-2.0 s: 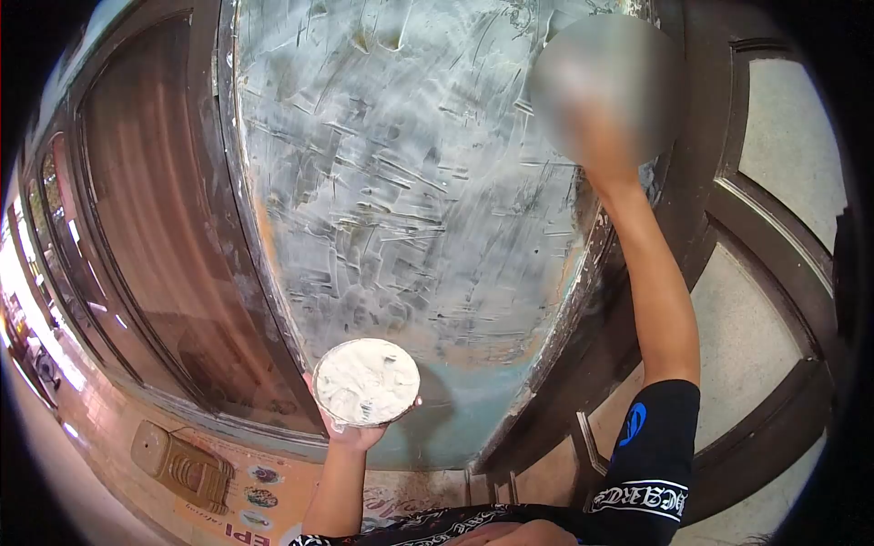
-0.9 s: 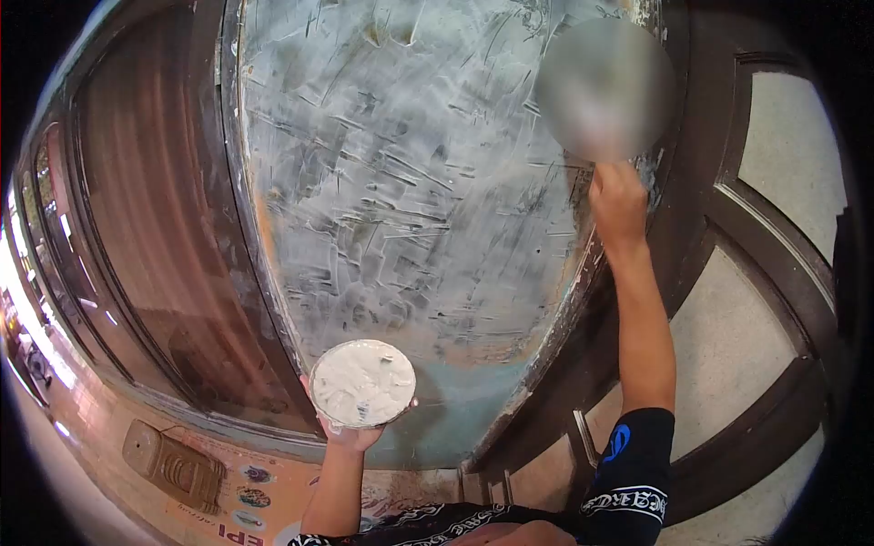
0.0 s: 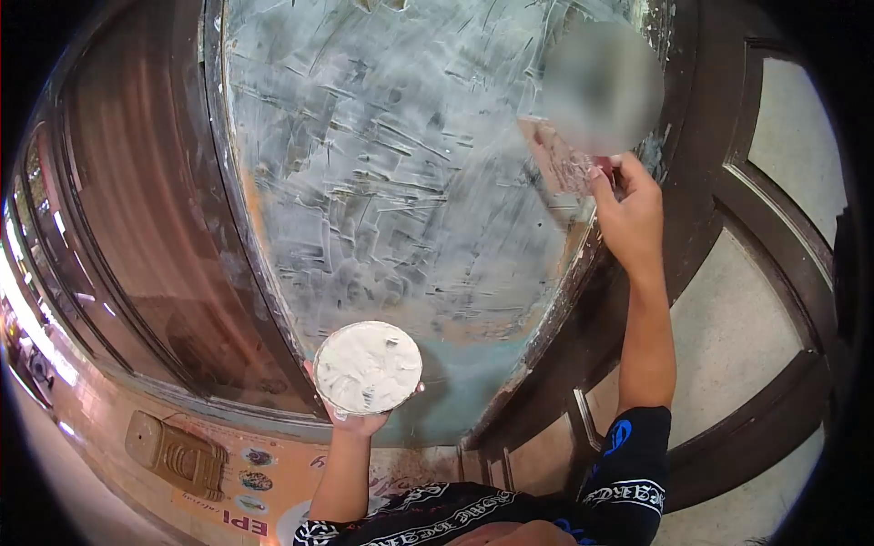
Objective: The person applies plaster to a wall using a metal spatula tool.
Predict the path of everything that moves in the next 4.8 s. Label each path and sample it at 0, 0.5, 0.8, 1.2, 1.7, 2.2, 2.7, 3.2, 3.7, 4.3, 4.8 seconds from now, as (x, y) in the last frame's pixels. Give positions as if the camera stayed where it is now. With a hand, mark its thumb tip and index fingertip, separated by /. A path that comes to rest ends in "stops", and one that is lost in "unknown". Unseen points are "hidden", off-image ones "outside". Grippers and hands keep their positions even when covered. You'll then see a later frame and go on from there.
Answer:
round container of white plaster: (367, 367) (382, 367) (400, 365) (404, 361) (398, 349) (400, 359) (395, 362) (398, 356) (403, 354) (392, 344) (376, 341)
plaster-smeared reddish spatula: (563, 160) (514, 234) (519, 222) (577, 57) (575, 44) (586, 91) (599, 58) (626, 10) (576, 49) (569, 152) (611, 19)
left hand: (305, 363)/(361, 329) (318, 363)/(380, 331) (337, 358)/(398, 329) (344, 352)/(400, 323) (337, 347)/(392, 314) (338, 359)/(393, 323) (333, 362)/(390, 328) (334, 355)/(392, 320) (342, 350)/(395, 319) (332, 342)/(390, 309) (318, 343)/(368, 306)
right hand: (598, 173)/(597, 165) (579, 233)/(546, 206) (562, 215)/(548, 200) (608, 50)/(613, 52) (613, 26)/(614, 20) (604, 70)/(610, 65) (629, 47)/(633, 44) (648, 8)/(653, 8) (590, 29)/(593, 18) (589, 133)/(587, 121) (643, 17)/(644, 13)

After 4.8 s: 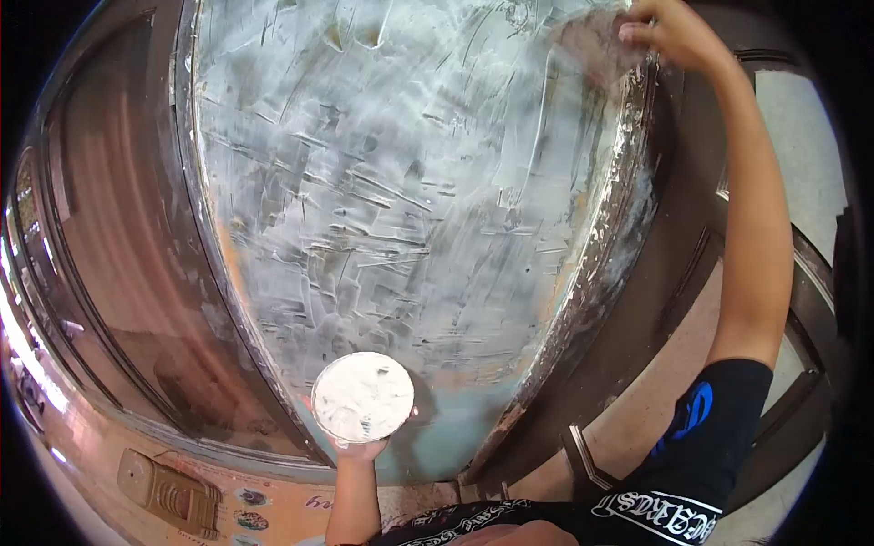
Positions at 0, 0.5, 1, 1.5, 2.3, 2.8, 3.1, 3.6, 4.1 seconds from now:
round container of white plaster: (363, 397) (365, 396) (366, 398) (344, 423) (325, 484) (340, 493) (339, 495) (324, 487) (353, 487)
plaster-smeared reddish spatula: (598, 45) (584, 61) (555, 124) (564, 81) (362, 446) (347, 429) (346, 429) (352, 441) (378, 436)
left hand: (304, 400)/(353, 363) (304, 393)/(356, 356) (302, 398)/(357, 360) (280, 425)/(330, 383) (263, 481)/(304, 451) (276, 490)/(307, 463) (277, 492)/(309, 465) (265, 485)/(296, 460) (296, 483)/(330, 460)
right hand: (633, 41)/(633, 36) (607, 40)/(606, 31) (576, 102)/(576, 87) (600, 76)/(589, 82) (367, 430)/(351, 421) (358, 419)/(346, 411) (357, 421)/(350, 414) (360, 429)/(344, 420) (393, 424)/(381, 414)

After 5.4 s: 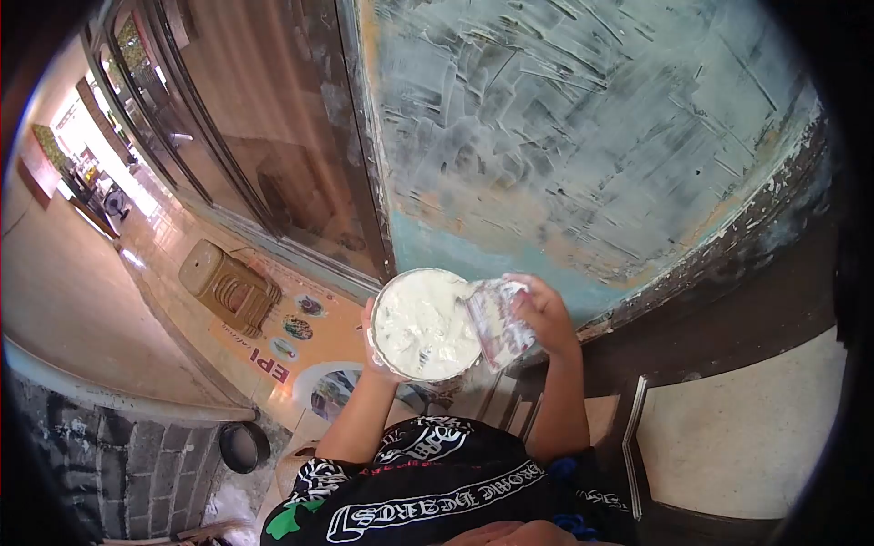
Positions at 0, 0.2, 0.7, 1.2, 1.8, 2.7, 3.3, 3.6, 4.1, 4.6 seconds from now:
round container of white plaster: (427, 325) (424, 324) (434, 317) (455, 316) (465, 324) (468, 325) (470, 322) (464, 308) (437, 284) (403, 271)
plaster-smeared reddish spatula: (501, 321) (514, 305) (531, 284) (472, 307) (474, 298) (477, 301) (479, 304) (470, 287) (424, 247) (387, 226)
left hand: (366, 298)/(418, 282) (360, 300)/(414, 282) (372, 294)/(428, 278) (398, 287)/(458, 275) (412, 282)/(469, 278) (418, 281)/(473, 279) (423, 278)/(475, 276) (414, 258)/(479, 261) (370, 223)/(449, 211) (323, 213)/(414, 194)
right hand: (512, 309)/(503, 282) (530, 288)/(530, 262) (557, 272)/(547, 261) (492, 277)/(483, 268) (474, 261)/(462, 253) (474, 264)/(468, 258) (469, 267)/(458, 265) (457, 246)/(448, 240) (398, 205)/(397, 196) (364, 162)/(372, 159)

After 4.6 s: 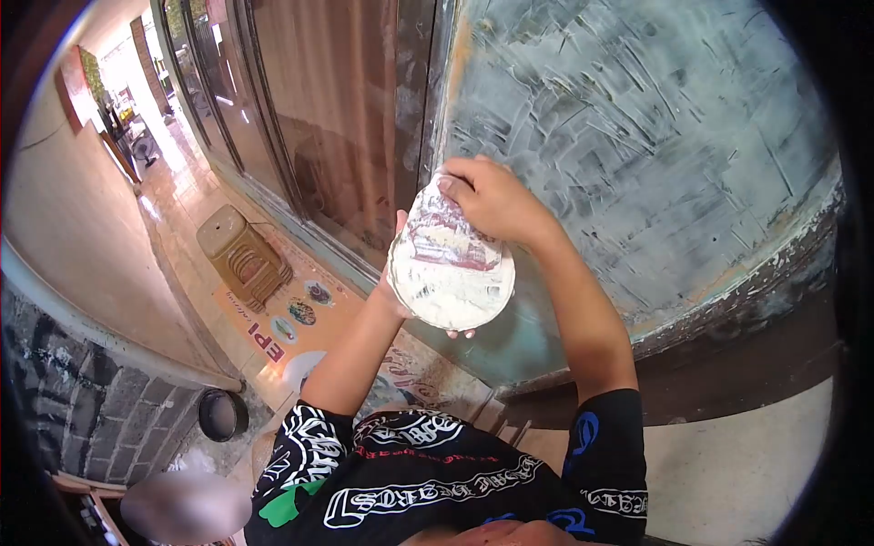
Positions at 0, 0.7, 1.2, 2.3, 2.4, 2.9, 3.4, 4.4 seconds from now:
round container of white plaster: (452, 276) (435, 260) (443, 260) (455, 237) (454, 235) (444, 238) (434, 235) (420, 239)
plaster-smeared reddish spatula: (451, 232) (453, 218) (462, 209) (592, 140) (585, 148) (632, 134) (575, 162) (647, 143)
left hand: (392, 207)/(474, 209) (387, 198)/(472, 221) (396, 201)/(480, 226) (406, 191)/(491, 209) (404, 190)/(490, 209) (393, 194)/(477, 209) (383, 192)/(469, 209) (370, 200)/(453, 212)
right hand: (445, 171)/(449, 170) (454, 166)/(456, 176) (471, 172)/(474, 178) (616, 128)/(627, 128) (610, 134)/(625, 135) (648, 123)/(659, 121) (606, 148)/(617, 144) (667, 146)/(678, 147)

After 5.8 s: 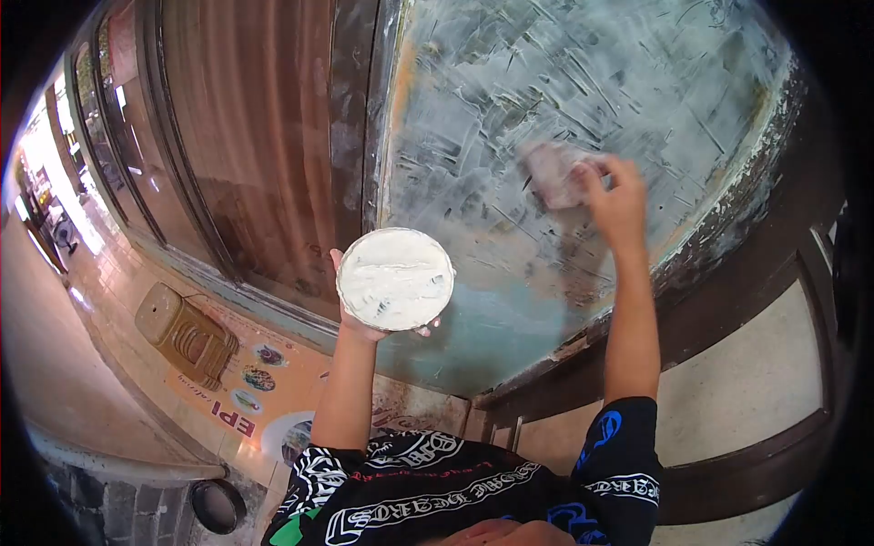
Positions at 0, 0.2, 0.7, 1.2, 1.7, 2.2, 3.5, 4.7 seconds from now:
round container of white plaster: (396, 278) (390, 279) (382, 284) (390, 283) (375, 280) (379, 282) (374, 275) (370, 268)
plaster-smeared reddish spatula: (557, 172) (511, 215) (521, 218) (531, 224) (555, 190) (586, 162) (576, 167) (576, 138)
left hand: (332, 250)/(419, 242) (325, 252)/(409, 243) (316, 260)/(398, 246) (328, 255)/(413, 248) (310, 255)/(394, 243) (314, 256)/(399, 246) (306, 254)/(388, 234) (303, 251)/(386, 233)
right hand: (579, 170)/(588, 167) (524, 209)/(535, 205) (536, 215)/(546, 212) (543, 220)/(551, 216) (575, 180)/(584, 180) (609, 154)/(617, 155) (600, 154)/(609, 152) (600, 133)/(605, 131)

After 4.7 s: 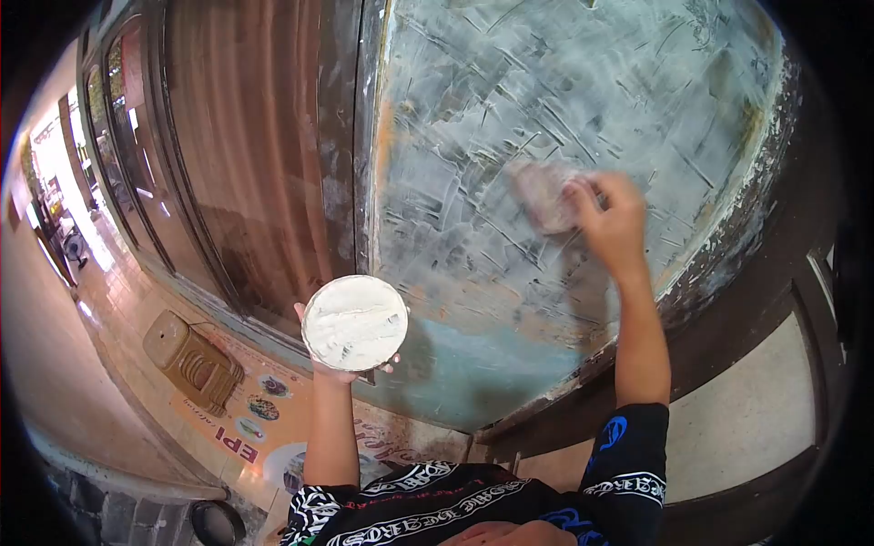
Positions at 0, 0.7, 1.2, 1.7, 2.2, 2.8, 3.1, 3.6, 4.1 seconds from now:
round container of white plaster: (355, 322) (364, 320) (365, 323) (376, 323) (382, 323) (380, 327) (386, 329) (384, 336) (383, 344)
plaster-smeared reddish spatula: (549, 194) (508, 215) (545, 191) (587, 178) (614, 174) (640, 191) (547, 268) (558, 270) (547, 269)
left hand: (294, 306)/(370, 289) (305, 299)/(385, 288) (305, 301)/(382, 290) (316, 299)/(394, 287) (319, 299)/(402, 289) (316, 304)/(396, 292) (326, 302)/(404, 296) (323, 310)/(403, 300) (319, 321)/(402, 313)
right hand: (573, 187)/(579, 184) (521, 206)/(532, 204) (566, 179)/(578, 179) (612, 169)/(620, 170) (633, 170)/(640, 168) (655, 197)/(661, 199) (562, 266)/(572, 263) (576, 268)/(582, 267) (564, 267)/(572, 263)

